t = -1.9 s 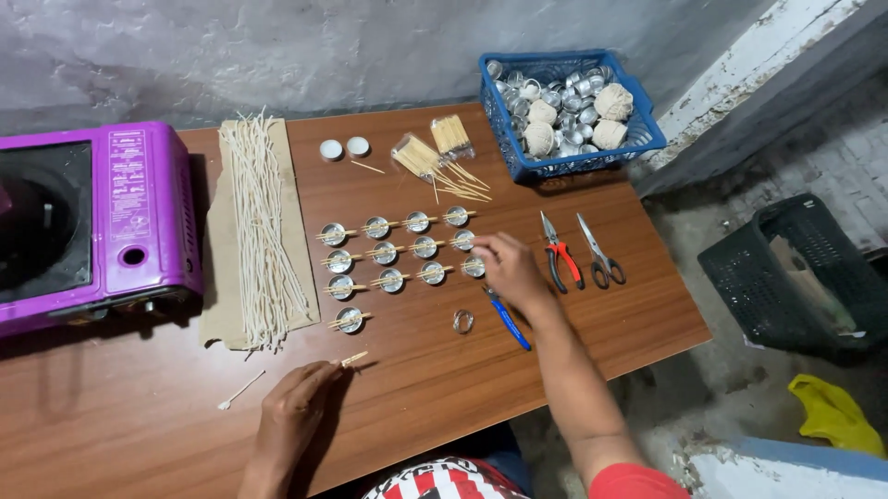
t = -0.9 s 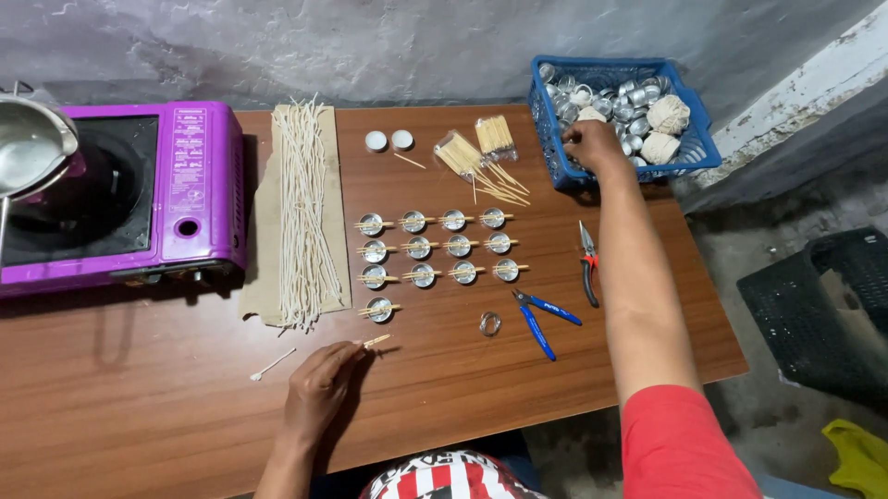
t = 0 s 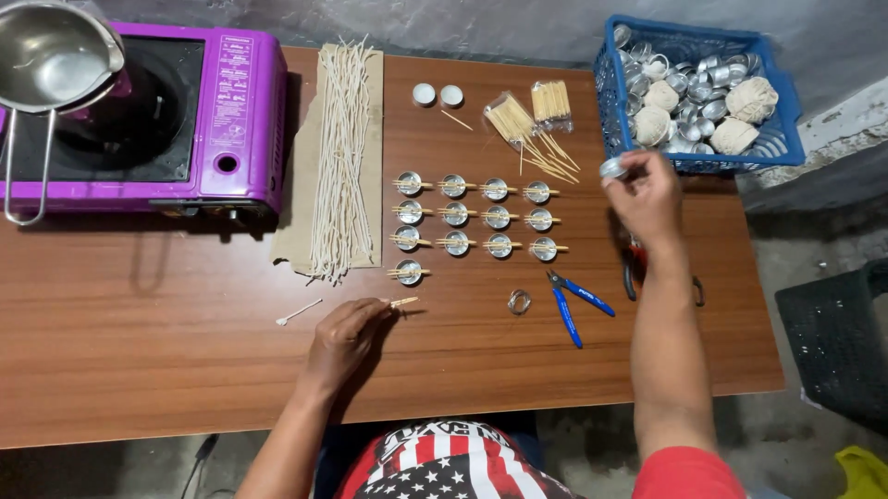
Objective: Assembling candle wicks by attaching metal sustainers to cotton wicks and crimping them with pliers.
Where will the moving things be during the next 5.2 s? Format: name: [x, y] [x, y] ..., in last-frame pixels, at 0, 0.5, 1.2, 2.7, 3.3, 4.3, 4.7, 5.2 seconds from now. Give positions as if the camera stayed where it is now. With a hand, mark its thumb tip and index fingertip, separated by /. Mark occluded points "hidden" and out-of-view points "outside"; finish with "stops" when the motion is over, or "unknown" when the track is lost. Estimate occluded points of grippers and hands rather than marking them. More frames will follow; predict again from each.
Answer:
aluminum tealight cup: [612, 168] [466, 274] [457, 275] stops
bound toothpick wick holder: [402, 302] [400, 306] [400, 307] [417, 321] [453, 276] stops
left hand: [390, 310]/[393, 306] [387, 316]/[391, 310] [385, 318]/[389, 310] [397, 328]/[401, 322] [383, 318]/[380, 310] [382, 318]/[380, 310] [354, 330]/[351, 318] [291, 318]/[283, 311]
right hand: [604, 186]/[619, 175] [463, 290]/[476, 281] [450, 296]/[467, 275] [425, 322]/[426, 319] [471, 281]/[468, 278] [473, 275]/[470, 268] [462, 289]/[471, 263] [453, 290]/[466, 261]

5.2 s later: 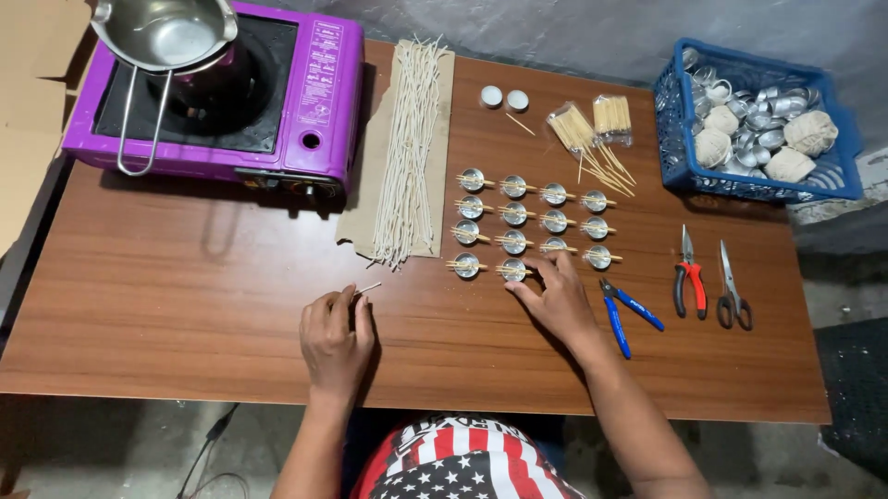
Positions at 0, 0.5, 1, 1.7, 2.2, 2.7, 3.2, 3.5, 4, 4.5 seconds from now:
short cotton wick with frayed end: [364, 290] [368, 288] [370, 287] [369, 289] [399, 294] [407, 298] [415, 299] [406, 294] [412, 300] [412, 306]
black-handled scissors: [730, 290] [730, 290] [730, 290] [730, 290] [723, 280] [743, 285] [549, 319] [468, 341] [442, 343] [435, 340]
left hand: [358, 297]/[352, 288] [364, 298]/[359, 287] [365, 292]/[361, 282] [357, 290]/[355, 290] [390, 297]/[389, 294] [399, 299]/[398, 297] [407, 304]/[406, 303] [402, 298]/[401, 298] [406, 305]/[403, 305] [404, 310]/[404, 308]
right hand: [509, 287]/[523, 259] [563, 276]/[569, 259] [627, 286]/[621, 276] [648, 314]/[655, 301] [727, 308]/[741, 295] [724, 309]/[742, 298] [532, 357]/[534, 318] [469, 372]/[467, 345] [439, 368]/[442, 349] [433, 365]/[434, 345]

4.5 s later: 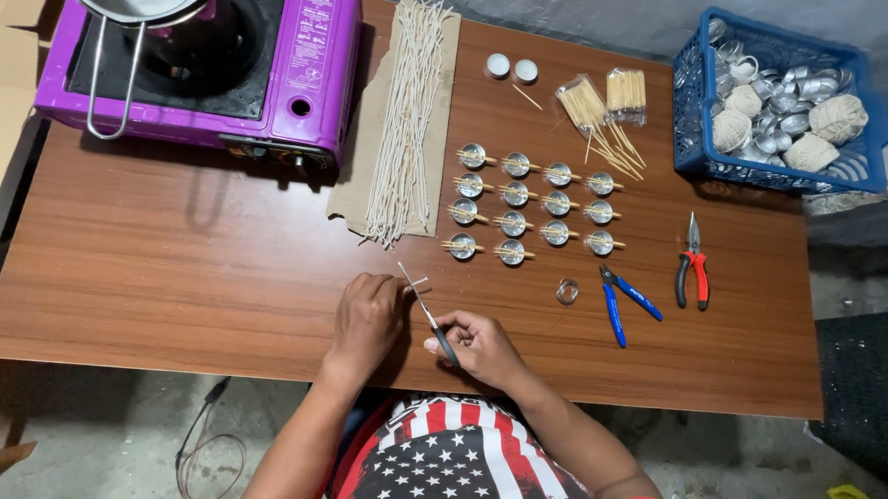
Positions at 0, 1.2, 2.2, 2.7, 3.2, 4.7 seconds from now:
black-handled scissors: [433, 322] [431, 316] [451, 318] [665, 245] [737, 272] [735, 272]
left hand: [403, 290]/[403, 288] [403, 292]/[406, 289] [374, 265]/[377, 265] [366, 261]/[367, 257] stops
right hand: [430, 346]/[432, 326] [430, 341]/[432, 321] [460, 351]/[453, 316] [655, 274]/[673, 241] [742, 297]/[744, 286] [635, 166]/[627, 167]

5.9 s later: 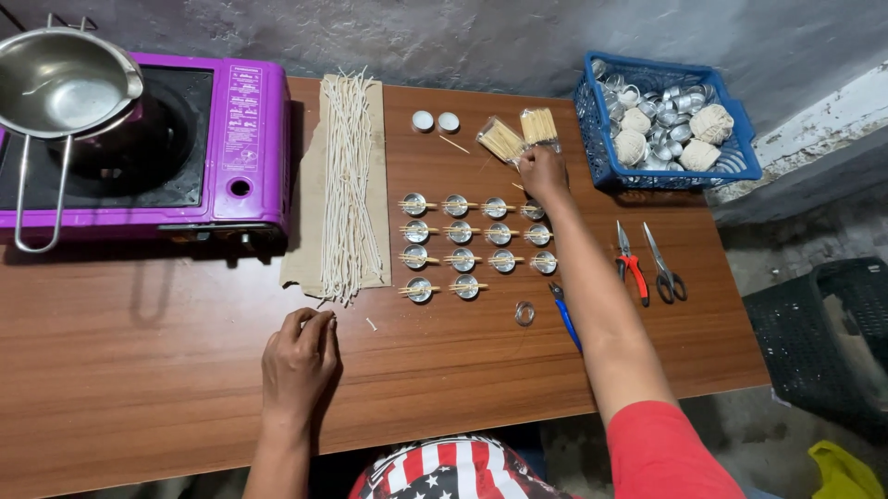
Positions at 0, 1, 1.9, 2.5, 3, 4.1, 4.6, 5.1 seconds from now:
pair of wooden toothpicks: hidden [527, 167] [547, 186] [459, 292] [443, 320] [440, 333] [432, 329] [428, 330]
left hand: [326, 322]/[327, 315] [325, 321]/[327, 314] [327, 320]/[322, 310] [435, 318]/[433, 305] [432, 320]/[429, 308] [440, 329]/[429, 311] [416, 322]/[401, 303] [375, 324]/[366, 314]
right hand: [529, 162]/[521, 172] [525, 169]/[528, 162] [556, 189]/[556, 186] [472, 305]/[470, 294] [455, 334]/[455, 320] [444, 350]/[445, 337] [445, 341]/[442, 333] [448, 340]/[445, 335]

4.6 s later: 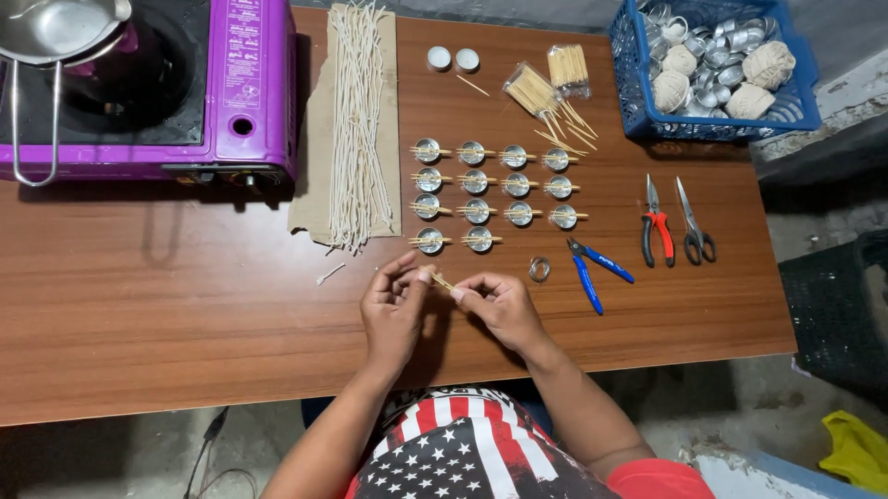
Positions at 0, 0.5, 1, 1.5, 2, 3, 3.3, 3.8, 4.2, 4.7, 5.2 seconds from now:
pair of wooden toothpicks: [443, 283] [438, 283] [442, 295] [424, 274] [427, 277] [438, 277] stops
small coil of wire: [540, 269] [540, 269] [540, 269] [540, 269] [513, 279] [452, 302] [454, 309] [458, 314] [465, 312] stops
left hand: [426, 274]/[412, 254] [384, 275]/[375, 264] [428, 300]/[427, 299] [412, 278]/[411, 278] [418, 284]/[418, 282] [429, 284]/[429, 283] stops
right hand: [455, 296]/[453, 288] [459, 295]/[456, 289] [451, 296]/[452, 295] [556, 278]/[551, 274] [516, 298]/[518, 298] [444, 294]/[437, 287] [447, 292]/[442, 283] [442, 289]/[438, 283] [457, 280]/[454, 274] stops

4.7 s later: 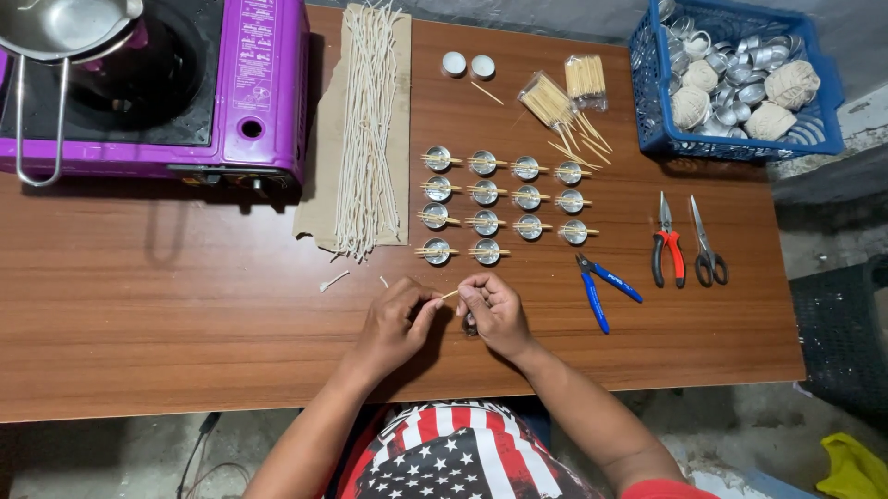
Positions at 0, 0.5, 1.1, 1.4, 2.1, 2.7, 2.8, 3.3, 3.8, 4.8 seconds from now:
pair of wooden toothpicks: [448, 295] [448, 291] [446, 284] [450, 288] [454, 289] [452, 294] [452, 294] [450, 315] [450, 327] [449, 302]
left hand: [441, 303]/[441, 299] [439, 296]/[437, 294] [435, 293]/[436, 290] [440, 296]/[442, 292] [442, 297]/[444, 292] [442, 301]/[443, 296] [443, 301]/[443, 298] [440, 318]/[438, 320] [437, 328]/[430, 330] [436, 308]/[437, 306]
right hand: [463, 288]/[459, 286] [463, 285]/[460, 285] [457, 296]/[453, 294] [454, 297]/[451, 296] [451, 298]/[449, 297] [449, 302]/[447, 302] [449, 304]/[447, 303] [451, 315]/[448, 311] [447, 316]/[446, 318] [447, 312]/[442, 308]

